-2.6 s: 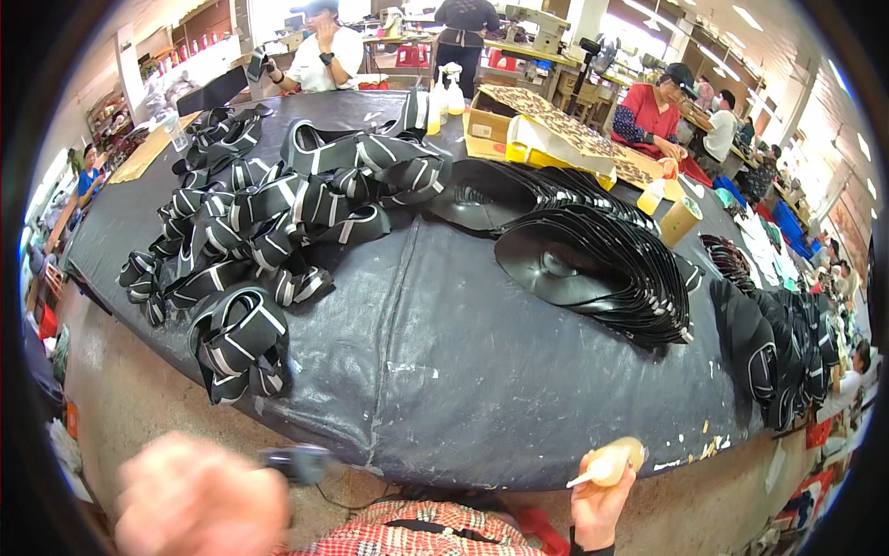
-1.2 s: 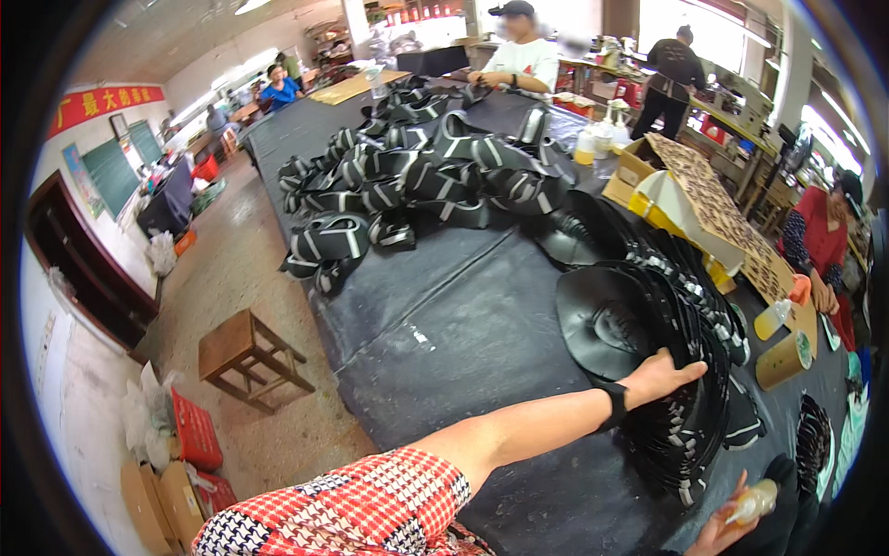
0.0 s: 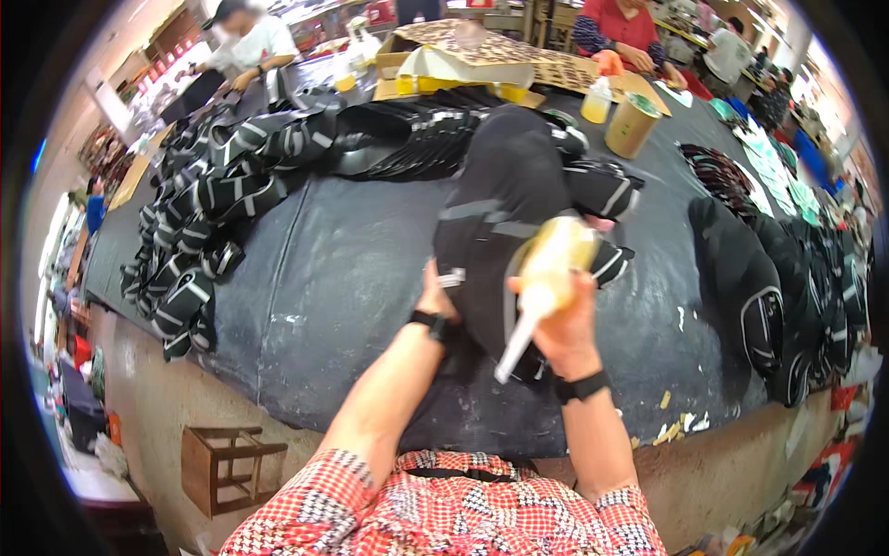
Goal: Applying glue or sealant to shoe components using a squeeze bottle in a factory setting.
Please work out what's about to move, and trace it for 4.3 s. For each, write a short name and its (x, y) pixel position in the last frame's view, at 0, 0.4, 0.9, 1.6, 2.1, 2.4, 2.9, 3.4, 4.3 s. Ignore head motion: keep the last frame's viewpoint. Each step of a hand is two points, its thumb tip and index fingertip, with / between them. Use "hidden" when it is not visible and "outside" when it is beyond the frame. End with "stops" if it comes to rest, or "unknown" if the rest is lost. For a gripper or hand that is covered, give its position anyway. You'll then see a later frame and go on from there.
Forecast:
squeeze bottle of yellow glue: (554, 268) (517, 270) (631, 276) (569, 296) (527, 275) (351, 316) (223, 331) (285, 271) (214, 351)
nested stack of black shoe uppers: (503, 229) (481, 213) (457, 233) (442, 259) (436, 278) (366, 332) hidden hidden (385, 289)
black shoe upper with grey stripes: hidden hidden hidden hidden hidden hidden (246, 429) (197, 430) (172, 442)
left hand: (454, 238)/(481, 236) (494, 345)/(462, 316) (380, 323)/(372, 298) (366, 341)/(374, 326) (377, 355)/(373, 328) (273, 404)/(296, 354) (224, 437)/(255, 414) (182, 416)/(195, 415) (170, 442)/(174, 428)
right hand: (593, 276)/(549, 257) (542, 264)/(505, 253) (661, 276)/(619, 249) (597, 293)/(555, 279) (544, 277)/(511, 259) (361, 341)/(351, 300) (219, 342)/(224, 317) (292, 265)/(270, 262) (199, 343)/(216, 333)

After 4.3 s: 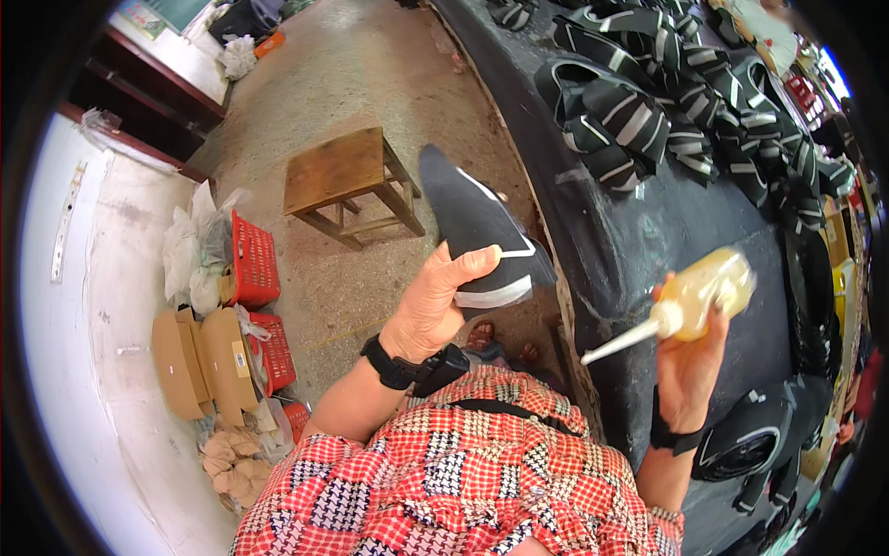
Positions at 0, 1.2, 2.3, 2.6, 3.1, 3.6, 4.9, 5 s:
squeeze bottle of yellow glue: (700, 296) (739, 277) (734, 281) (725, 286) (732, 290) (714, 281) (701, 337) (692, 350)
black shoe upper with grey stripes: (479, 236) (530, 223) (542, 218) (545, 215) (537, 197) (525, 202) (500, 186) (521, 203)
left hand: (491, 247)/(499, 220) (533, 239)/(546, 215) (541, 236)/(555, 215) (542, 235)/(555, 211) (537, 228)/(550, 206) (527, 228)/(540, 206) (471, 195)/(490, 179) (473, 205)/(497, 185)
right hand: (729, 301)/(705, 272) (751, 280)/(741, 252) (749, 282)/(737, 255) (746, 294)/(730, 263) (744, 290)/(732, 268) (728, 283)/(720, 264) (729, 351)/(700, 317) (719, 366)/(690, 337)

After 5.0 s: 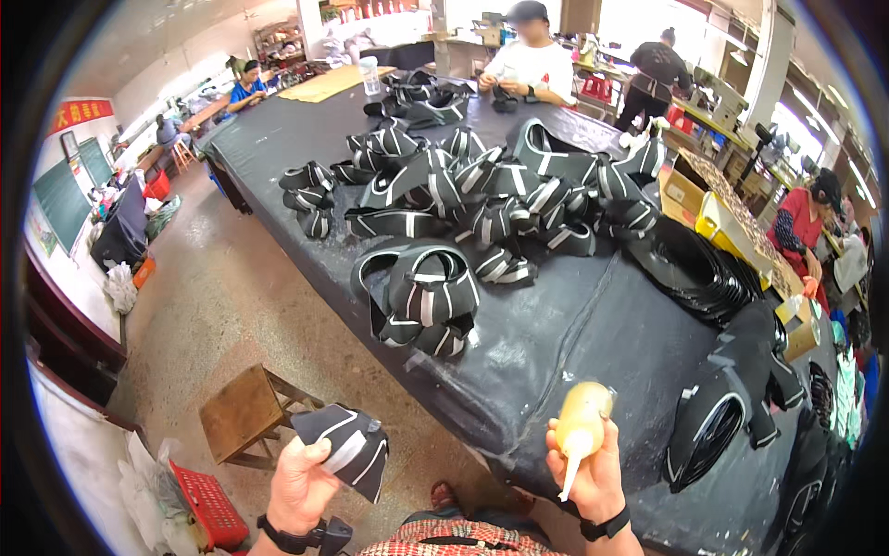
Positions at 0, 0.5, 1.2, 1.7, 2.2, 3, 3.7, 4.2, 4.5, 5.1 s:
squeeze bottle of yellow glue: (582, 420) (646, 409) (642, 410) (631, 403) (678, 446) (738, 480) (754, 449) (781, 516) (766, 501) (764, 492)
nested stack of black shoe uppers: (722, 396) (722, 396) (722, 396) (722, 396) (722, 396) (711, 388) (707, 404) (776, 471) (753, 460) (754, 447)
black shoe upper with grey stripes: (344, 445) (559, 484) (509, 16) outside (602, 305) (596, 310) stops
left hand: (329, 444)/(342, 415) (397, 442)/(428, 369) outside outside (537, 324)/(536, 319) (707, 410)/(691, 350) (709, 431)/(704, 405) (775, 483)/(780, 442) (763, 463)/(764, 437) (748, 446)/(740, 423)
right hand: (614, 414)/(574, 411) (665, 397)/(640, 399) (660, 403)/(632, 399) (652, 398)/(631, 394) (694, 442)/(665, 441) (749, 485)/(726, 471) (766, 456)/(753, 440) (786, 521)/(785, 503) (772, 505)/(770, 495) (771, 493)/(767, 485)

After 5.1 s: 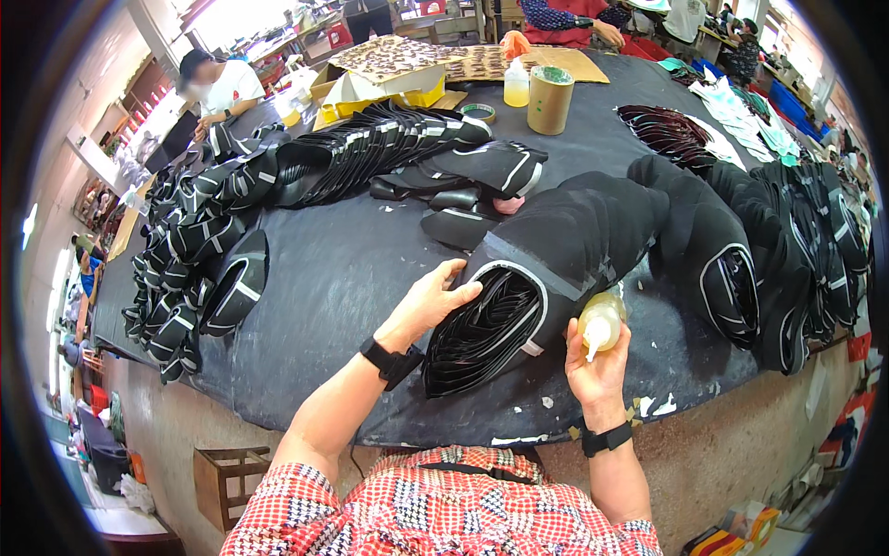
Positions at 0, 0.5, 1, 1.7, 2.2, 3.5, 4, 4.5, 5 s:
squeeze bottle of yellow glue: (600, 322) (570, 302) (580, 309) (593, 320) (600, 313) (576, 292) (475, 278) (336, 319) (381, 246)
nested stack of black shoe uppers: (539, 271) (522, 250) (544, 251) (530, 248) (491, 267) (310, 336) stops
black shoe upper with grey stripes: hidden hidden hidden hidden hidden (284, 327) (270, 307) (253, 300) (243, 316)
left hand: (476, 288)/(462, 263) (452, 270)/(437, 245) (453, 300)/(446, 285) (444, 317)/(430, 285) (423, 322)/(421, 283) (267, 338)/(275, 339) (259, 312)/(271, 301) (262, 314)/(266, 284) (251, 343)/(259, 308)
right hand: (620, 318)/(599, 310) (596, 297)/(577, 290) (602, 305)/(583, 300) (619, 313)/(594, 307) (630, 311)/(568, 301) (607, 295)/(549, 279) (519, 271)/(446, 261) (356, 298)/(323, 314) (369, 259)/(397, 208)

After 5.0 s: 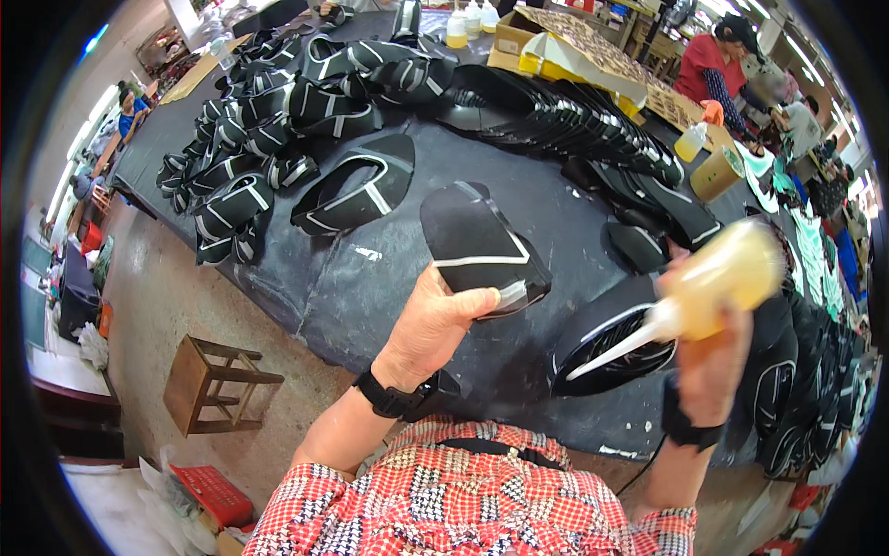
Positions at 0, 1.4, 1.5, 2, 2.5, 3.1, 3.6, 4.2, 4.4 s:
squeeze bottle of yellow glue: (717, 284) (738, 252) (745, 253) (742, 253) (740, 263) (736, 261) (733, 262) (736, 282) (648, 266)
black shoe upper with grey stripes: (483, 250) (524, 267) (522, 271) (525, 276) (525, 279) (532, 280) (531, 284) (476, 262) (455, 268)
left hand: (497, 294)/(506, 250) (538, 325)/(538, 261) (535, 327)/(535, 262) (531, 327)/(533, 263) (530, 326)/(532, 262) (533, 327)/(535, 263) (528, 332)/(534, 266) (463, 306)/(482, 243) (415, 309)/(445, 245)
right hand: (741, 304)/(720, 254) (754, 253)/(738, 218) (758, 253)/(738, 214) (759, 252)/(742, 217) (758, 263)/(736, 225) (750, 264)/(731, 227) (748, 262)/(729, 228) (758, 296)/(714, 255) (684, 271)/(632, 255)

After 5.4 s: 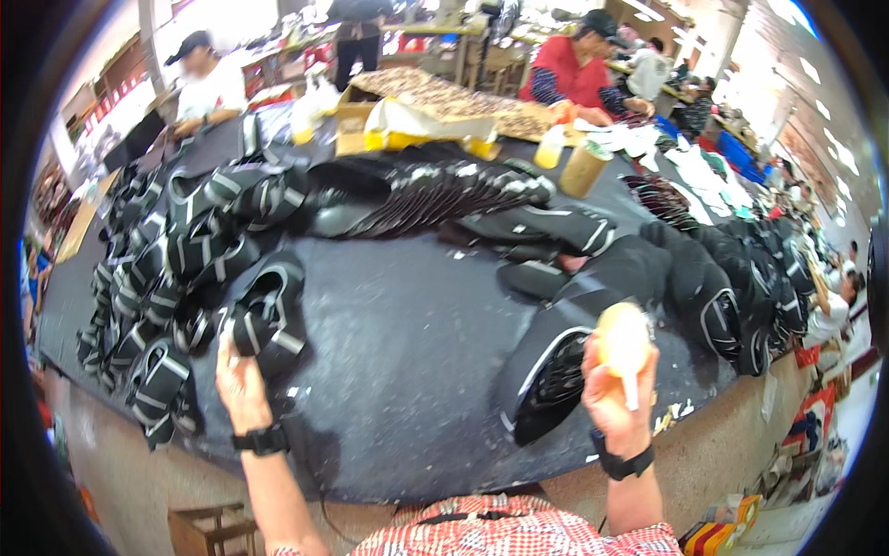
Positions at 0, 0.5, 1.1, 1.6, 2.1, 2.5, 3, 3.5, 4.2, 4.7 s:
squeeze bottle of yellow glue: (624, 345) (643, 312) (636, 309) (702, 431) (651, 470) (649, 461) (643, 455) hidden hidden hidden
black shoe upper with grey stripes: (268, 329) (254, 352) stops
left hand: (224, 335)/(232, 326) (267, 415)/(267, 417) (449, 489)/(445, 468) (507, 499)/(514, 489) (560, 437)/(558, 428) (582, 432)/(576, 425) (584, 449)/(577, 443) (654, 450)/(659, 435) (665, 442)/(662, 440) (656, 438)/(652, 435)
right hand: (654, 340)/(616, 326) (667, 316)/(622, 310) (652, 310)/(629, 304) (715, 435)/(703, 423) (661, 470)/(655, 464) (651, 458)/(646, 457) (644, 452)/(636, 446) (660, 434)/(645, 426) (668, 427)/(655, 420) (633, 425)/(628, 417)

